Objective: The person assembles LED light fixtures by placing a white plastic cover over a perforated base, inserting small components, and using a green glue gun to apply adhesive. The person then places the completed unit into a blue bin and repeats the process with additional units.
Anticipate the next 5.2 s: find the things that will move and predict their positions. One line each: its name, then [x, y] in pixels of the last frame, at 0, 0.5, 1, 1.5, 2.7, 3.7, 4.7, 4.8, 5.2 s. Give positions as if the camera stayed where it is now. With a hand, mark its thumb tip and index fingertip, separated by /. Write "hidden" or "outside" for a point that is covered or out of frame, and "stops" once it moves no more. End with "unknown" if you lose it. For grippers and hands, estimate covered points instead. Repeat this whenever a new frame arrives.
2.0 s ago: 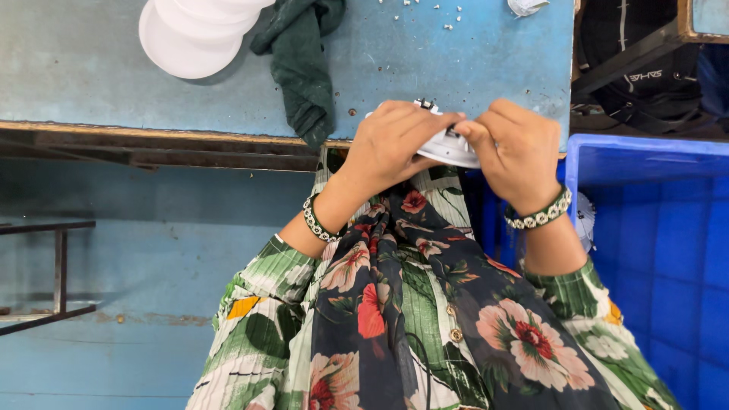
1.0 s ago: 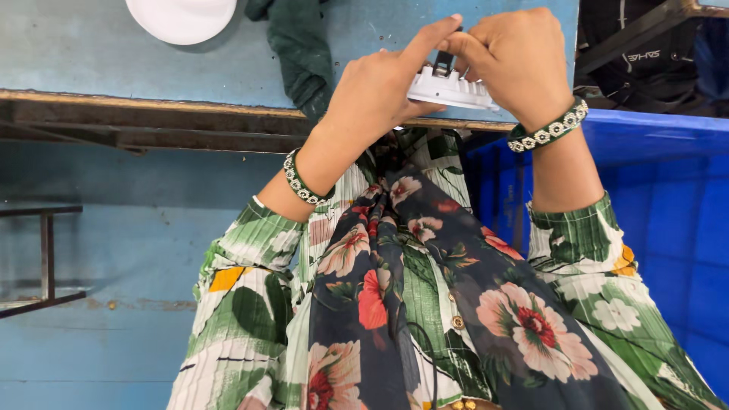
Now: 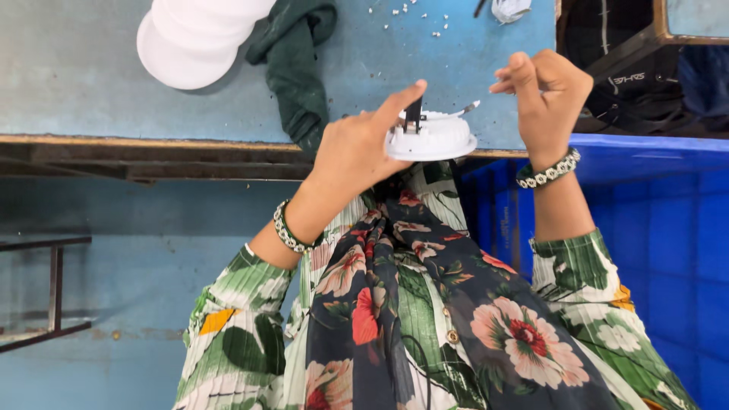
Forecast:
green electric screwdriver: [480, 7] [480, 7] [480, 7] [480, 7] [480, 7] [480, 7] outside outside outside
left hand: [419, 152]/[420, 82] [424, 152]/[430, 84] [425, 151]/[425, 81] [424, 148]/[428, 75] [428, 140]/[428, 70] [423, 140]/[423, 64] [424, 139]/[429, 62] stops
right hand: [511, 55]/[503, 76] [448, 41]/[449, 37] [460, 34]/[459, 34] [446, 144]/[446, 137] [426, 142]/[426, 129] [420, 135]/[440, 120] outside outside outside

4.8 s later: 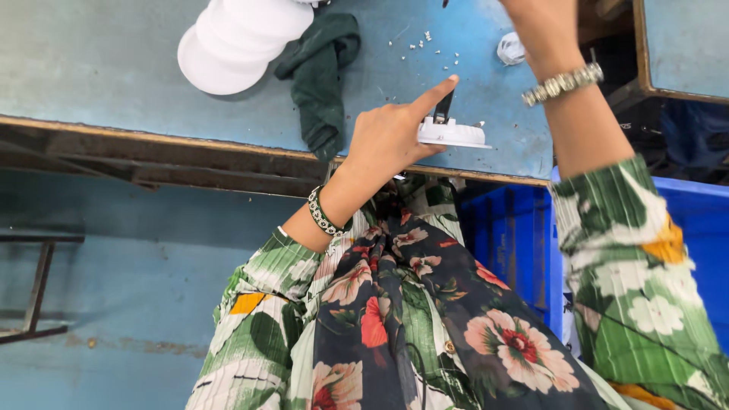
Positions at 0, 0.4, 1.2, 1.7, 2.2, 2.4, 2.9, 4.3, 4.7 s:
white round LED light fixture with black clips: [444, 133] [445, 133] [441, 133] [444, 131] [449, 128] [446, 127] [442, 124] [424, 99] [407, 105]
green electric screwdriver: [445, 3] [485, 13] [582, 55] [576, 60] [552, 77] [562, 73] [564, 66] [564, 57] [524, 50]
left hand: [442, 147]/[454, 76] [441, 148]/[453, 76] [441, 148]/[451, 76] [442, 147]/[451, 74] [449, 141]/[452, 69] [447, 141]/[453, 68] [441, 140]/[445, 66] [428, 100]/[408, 66] [395, 114]/[378, 83]
right hand: outside outside [519, 65]/[533, 51] [512, 67]/[527, 51] [510, 68]/[550, 37] [521, 64]/[544, 39] [515, 54]/[529, 44] [578, 18]/outside [561, 52]/[577, 37]

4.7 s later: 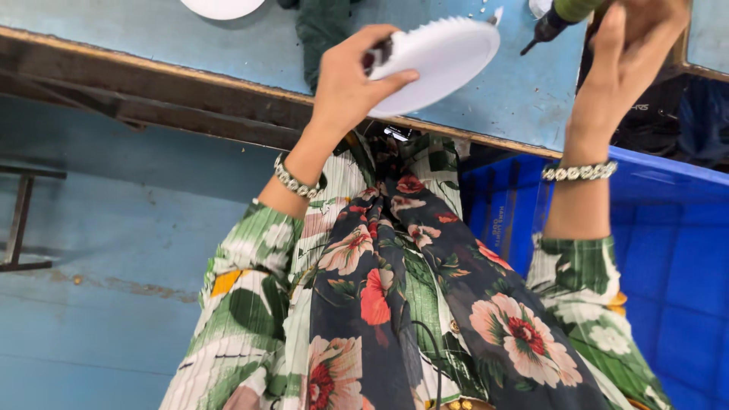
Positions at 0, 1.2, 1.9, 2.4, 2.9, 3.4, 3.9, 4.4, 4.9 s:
white round LED light fixture with black clips: [431, 64] [473, 86] [469, 87] [472, 86] [461, 90] [454, 98] [461, 108] [470, 113] [473, 110]
green electric screwdriver: [566, 14] hidden [587, 31] stops
left hand: [416, 73]/[400, 33] [466, 87]/[485, 35] [473, 96]/[481, 42] unknown
right hand: [615, 19]/[636, 3] [501, 70]/[506, 42] [475, 71]/[494, 63] [485, 58]/[481, 78] [478, 56]/[473, 73] [459, 61]/[465, 69] [464, 61]/[468, 89] [510, 31]/[506, 28] [503, 10]/[506, 9]

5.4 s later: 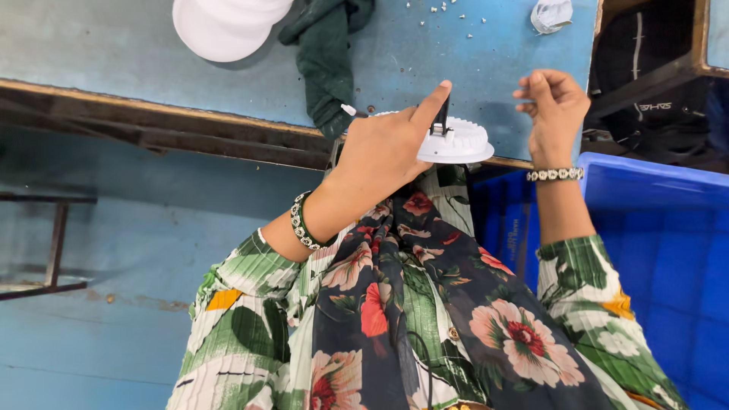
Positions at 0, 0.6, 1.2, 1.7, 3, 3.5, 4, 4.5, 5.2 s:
white round LED light fixture with black clips: [445, 141] [442, 143] [443, 146] [440, 127] [448, 114] [444, 118] stops
green electric screwdriver: [575, 49] [575, 49] [575, 49] hidden [568, 35] [630, 88] [631, 87] [630, 89] [627, 98]
left hand: [438, 156]/[445, 80] [434, 162]/[439, 83] [435, 151]/[443, 80] [430, 129]/[443, 57] [431, 129]/[439, 45] [428, 131]/[437, 47] [431, 133]/[442, 51] [432, 132]/[441, 50] [438, 135]/[449, 51]
right hand: [536, 75]/[532, 77] [487, 138]/[484, 135] [446, 158]/[440, 146] [445, 130]/[438, 124] [624, 20]/[638, 2] [634, 54]/[619, 52] [604, 76]/[610, 48] [617, 73]/[594, 61] [603, 82]/[598, 68]

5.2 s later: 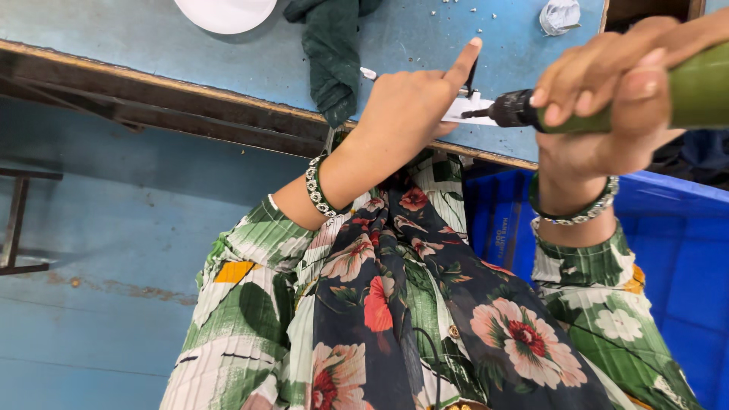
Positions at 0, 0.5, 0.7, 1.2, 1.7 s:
green electric screwdriver: [638, 98] [639, 85] [617, 45] hidden hidden
right hand: [654, 72]/[646, 58] [692, 41]/[645, 62] outside/[633, 15] [497, 105]/[490, 103] [489, 113]/[466, 109]

